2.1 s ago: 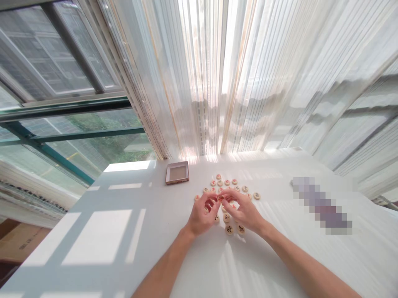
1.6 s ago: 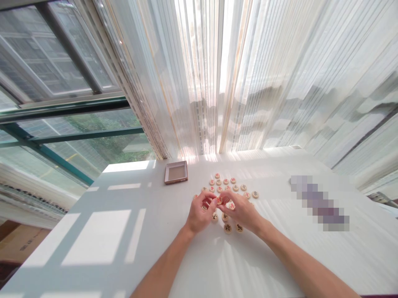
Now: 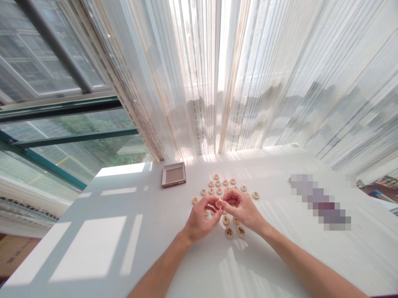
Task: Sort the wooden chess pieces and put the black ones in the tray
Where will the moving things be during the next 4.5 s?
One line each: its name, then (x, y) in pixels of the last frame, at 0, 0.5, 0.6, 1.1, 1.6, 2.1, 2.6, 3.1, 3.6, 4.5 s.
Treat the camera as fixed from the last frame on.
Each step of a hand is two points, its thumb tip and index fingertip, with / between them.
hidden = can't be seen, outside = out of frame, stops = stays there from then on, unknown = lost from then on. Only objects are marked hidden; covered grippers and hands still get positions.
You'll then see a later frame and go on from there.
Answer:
left hand: (221, 210)/(220, 200) (219, 209)/(219, 201) (218, 211)/(220, 203) (220, 210)/(219, 203) (218, 207)/(218, 198) (215, 203)/(217, 197) (218, 205)/(214, 203) (215, 203)/(217, 202) (216, 203)/(217, 199) (220, 211)/(219, 202)
right hand: (221, 201)/(224, 203) (220, 203)/(222, 204) (219, 205)/(221, 206) (221, 202)/(220, 205) (221, 204)/(218, 200) (221, 203)/(217, 199) (220, 211)/(216, 205) (219, 209)/(219, 204) (220, 206)/(218, 201) (220, 205)/(220, 205)

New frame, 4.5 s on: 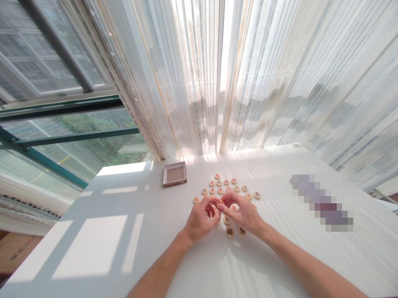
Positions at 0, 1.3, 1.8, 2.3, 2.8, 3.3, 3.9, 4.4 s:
right hand: (221, 204)/(221, 205) (223, 203)/(219, 202) (222, 207)/(218, 203) (221, 213)/(218, 207) (221, 207)/(218, 200) stops

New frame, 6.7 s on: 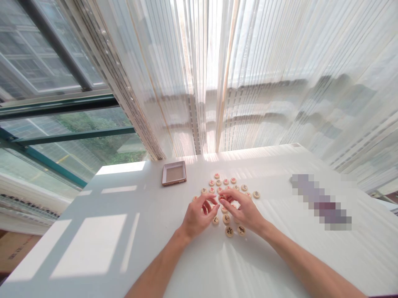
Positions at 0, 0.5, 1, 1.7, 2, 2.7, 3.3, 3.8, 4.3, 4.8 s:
round wooden chess piece with red character: (221, 197) (227, 184) (231, 172) (224, 173) stops
left hand: (217, 206)/(216, 198) (187, 183)/(187, 181) (190, 186)/(191, 185) (189, 185)/(191, 185) (190, 185)/(191, 185) (190, 185)/(191, 185) (190, 186)/(191, 185) (190, 186)/(191, 185) (190, 186)/(191, 186) (186, 185)/(188, 185)
right hand: (223, 201)/(219, 197) (232, 189)/(228, 187) (232, 173)/(228, 171) (222, 174)/(223, 172) (221, 174)/(224, 173) (223, 175)/(223, 172) (224, 174)/(222, 172) (223, 176)/(223, 173) (243, 167)/(241, 169) (263, 184)/(260, 185)

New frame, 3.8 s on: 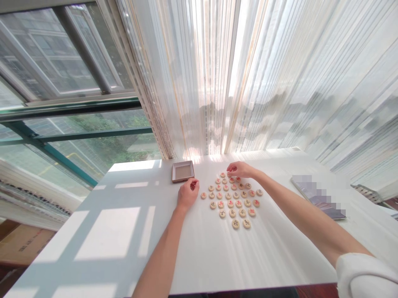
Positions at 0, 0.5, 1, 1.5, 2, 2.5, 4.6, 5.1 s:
printed brown box lid: (183, 172) (183, 172) (183, 172) (183, 171) (185, 167) (235, 202) (240, 219) (225, 215)
white square cardboard tray: (183, 171) (183, 171) (183, 171) (183, 170) (184, 166) (234, 201) (245, 219) (265, 214)
left hand: (198, 183)/(199, 182) (198, 183)/(198, 183) (195, 182)/(196, 182) (186, 181)/(188, 178) (187, 179)/(191, 178) (234, 226)/(245, 225) (245, 217)/(228, 186) (220, 213)/(212, 183)
right hand: (228, 175)/(228, 172) (248, 166)/(245, 169) (266, 182)/(262, 183) (268, 181)/(264, 183) (268, 180)/(265, 181) (248, 204)/(244, 188) (250, 226)/(246, 235) (265, 232)/(269, 234)

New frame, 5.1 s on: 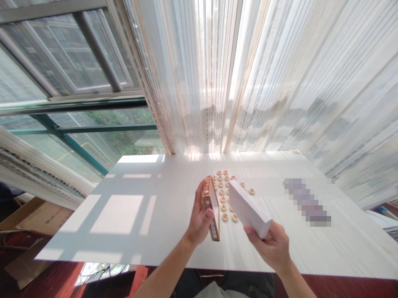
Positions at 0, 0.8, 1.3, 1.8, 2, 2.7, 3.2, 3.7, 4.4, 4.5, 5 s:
printed brown box lid: (211, 208) (179, 172) (201, 157) (213, 161) stops
white square cardboard tray: (249, 210) (282, 211) (279, 211) (277, 210) (276, 210) (279, 210) (228, 218) (222, 239) (218, 249) (218, 248) (210, 243)
left hand: (207, 205)/(204, 180) (193, 169)/(201, 166) (197, 151)/(194, 150) (207, 159)/(204, 154) (206, 157)/(204, 155) (211, 173)/(212, 171) (217, 211)/(214, 196) (211, 215)/(213, 211) (208, 279)/(204, 219) (208, 285)/(204, 219) (192, 271)/(197, 220)
right hand: (246, 225)/(251, 228) (279, 221)/(281, 226) (277, 221)/(279, 226) (275, 220)/(277, 223) (276, 219)/(276, 221) (277, 220)/(277, 217) (241, 230)/(227, 223) (241, 227)/(240, 210) (230, 225)/(226, 220) (229, 225)/(225, 220) (225, 222)/(223, 219)

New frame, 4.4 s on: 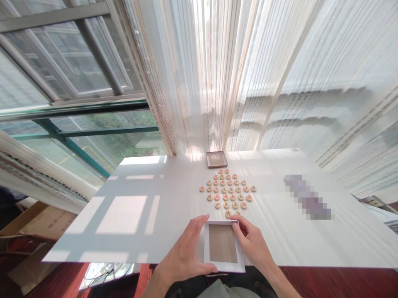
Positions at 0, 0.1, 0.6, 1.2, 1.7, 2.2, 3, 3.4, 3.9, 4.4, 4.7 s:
white square cardboard tray: (223, 245) (223, 244) (215, 240) (207, 235) stops
left hand: (214, 274)/(208, 217) (215, 279)/(208, 216) (199, 267)/(201, 218) (195, 263)/(194, 213) (202, 258)/(198, 214) (205, 251)/(199, 216) (195, 235)/(198, 214) stops
right hand: (234, 222)/(229, 217) (233, 221)/(229, 217) (229, 219)/(227, 216) (258, 217)/(256, 214) (234, 240)/(227, 229) (228, 240)/(223, 233) (230, 238)/(224, 231) (243, 223)/(237, 217) (232, 221)/(228, 216) stops

